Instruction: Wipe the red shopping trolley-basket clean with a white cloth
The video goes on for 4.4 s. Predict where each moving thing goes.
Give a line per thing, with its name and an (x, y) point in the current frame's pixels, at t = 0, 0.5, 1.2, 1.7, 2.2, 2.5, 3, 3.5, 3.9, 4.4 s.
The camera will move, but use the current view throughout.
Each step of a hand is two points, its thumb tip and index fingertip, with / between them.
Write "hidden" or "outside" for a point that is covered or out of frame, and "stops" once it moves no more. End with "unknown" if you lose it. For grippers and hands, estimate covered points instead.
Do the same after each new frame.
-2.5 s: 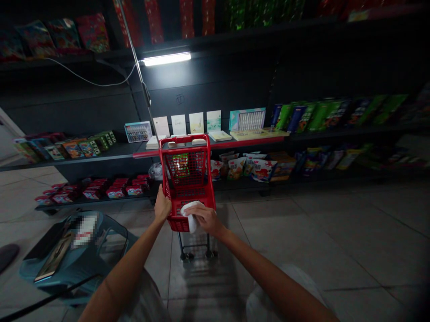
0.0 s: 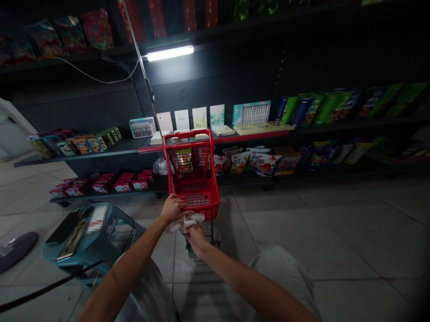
red shopping trolley: (192, 179) (193, 179) (193, 178) (192, 182) (192, 184) (195, 190) (196, 195) (199, 198) (200, 202) (207, 204)
white cloth: (187, 223) (188, 224) (218, 192) (215, 192) (214, 181) (214, 173) (216, 166) (217, 168) (204, 164) (173, 162)
left hand: (192, 210)/(183, 211) (193, 211)/(183, 211) (195, 213)/(189, 214) (197, 220)/(187, 222) (197, 226)/(187, 227) (198, 236)/(188, 235) (197, 247)/(188, 244) (176, 193)/(171, 179) (176, 197)/(174, 183) (181, 199)/(178, 185)
right hand: (185, 224)/(188, 219) (190, 226)/(193, 221) (219, 205)/(217, 196) (220, 201)/(213, 189) (215, 191)/(210, 179) (213, 183)/(210, 171) (215, 174)/(212, 164) (217, 176)/(213, 165) (211, 170)/(204, 158) (175, 164)/(167, 160)

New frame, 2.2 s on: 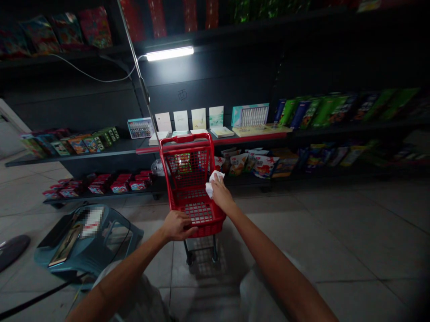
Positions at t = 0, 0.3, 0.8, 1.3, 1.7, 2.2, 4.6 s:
red shopping trolley: (192, 186) (195, 192) (196, 197) (199, 201) (200, 204) (207, 207) (208, 207)
white cloth: (214, 182) (214, 175) (215, 168) (217, 170) (205, 165) (173, 163) (212, 173)
left hand: (197, 229)/(186, 230) (198, 239)/(187, 239) (198, 251)/(188, 248) (175, 195)/(171, 180) (175, 199)/(173, 185) (180, 201)/(177, 187) (182, 201)/(181, 187)
right hand: (215, 193)/(210, 181) (213, 185)/(209, 173) (215, 175)/(212, 165) (217, 178)/(213, 166) (211, 171)/(204, 160) (174, 165)/(167, 161) (212, 181)/(212, 175)

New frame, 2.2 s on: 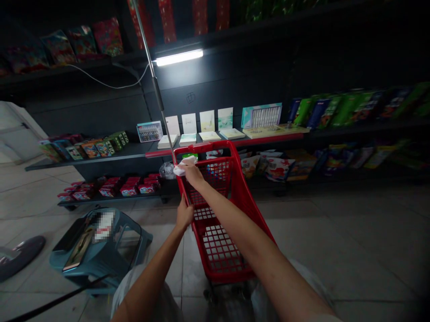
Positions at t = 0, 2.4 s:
white cloth: (183, 166) (224, 177)
right hand: (185, 169)/(177, 164) (224, 185)/(223, 179)

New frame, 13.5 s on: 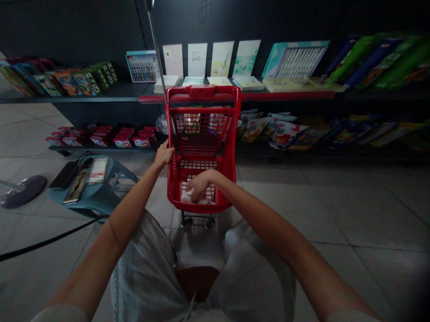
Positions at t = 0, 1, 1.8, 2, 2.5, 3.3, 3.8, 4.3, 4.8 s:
red shopping trolley: (202, 152) (200, 149) (199, 148) (199, 148) (198, 148) (203, 147) (213, 146) (223, 143) (225, 143)
white cloth: (193, 194) (198, 188) (199, 190) (197, 190) (193, 190) (189, 188) (192, 187) (203, 175) (196, 175)
left hand: (173, 151)/(176, 143) (187, 161)/(190, 156) (189, 184)/(180, 191) (187, 187)/(178, 193) (182, 188)/(174, 193) (179, 181)/(171, 187) (177, 171)/(170, 179) (180, 165)/(176, 173) (199, 191)/(196, 185)
right hand: (195, 204)/(195, 200) (202, 194)/(199, 191) (197, 197)/(203, 194) (199, 192)/(201, 191) (196, 194)/(196, 191) (190, 192)/(191, 188) (193, 188)/(195, 186) (204, 175)/(205, 174) (197, 174)/(197, 172)

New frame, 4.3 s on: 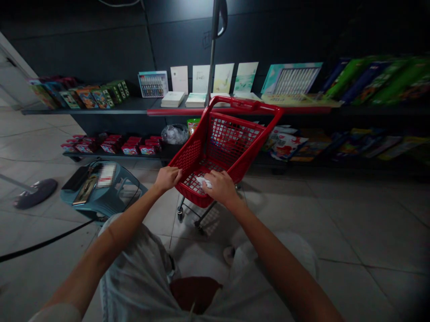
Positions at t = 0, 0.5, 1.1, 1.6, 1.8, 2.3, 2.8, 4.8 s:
white cloth: (204, 182) (197, 182) (211, 165) (227, 155) (241, 147) (252, 142) (255, 143) (229, 167)
left hand: (182, 172)/(178, 180) (199, 197)/(196, 192) (188, 190)/(181, 185) (178, 183)/(174, 180) (177, 182)/(175, 178) (177, 176)/(179, 173) (183, 174)/(183, 173) (183, 173)/(182, 172)
right hand: (204, 182)/(205, 181) (197, 181)/(198, 180) (212, 166)/(211, 161) (230, 157)/(229, 151) (247, 153)/(246, 144) (263, 150)/(266, 144) (248, 149)/(261, 137) (229, 166)/(232, 169)

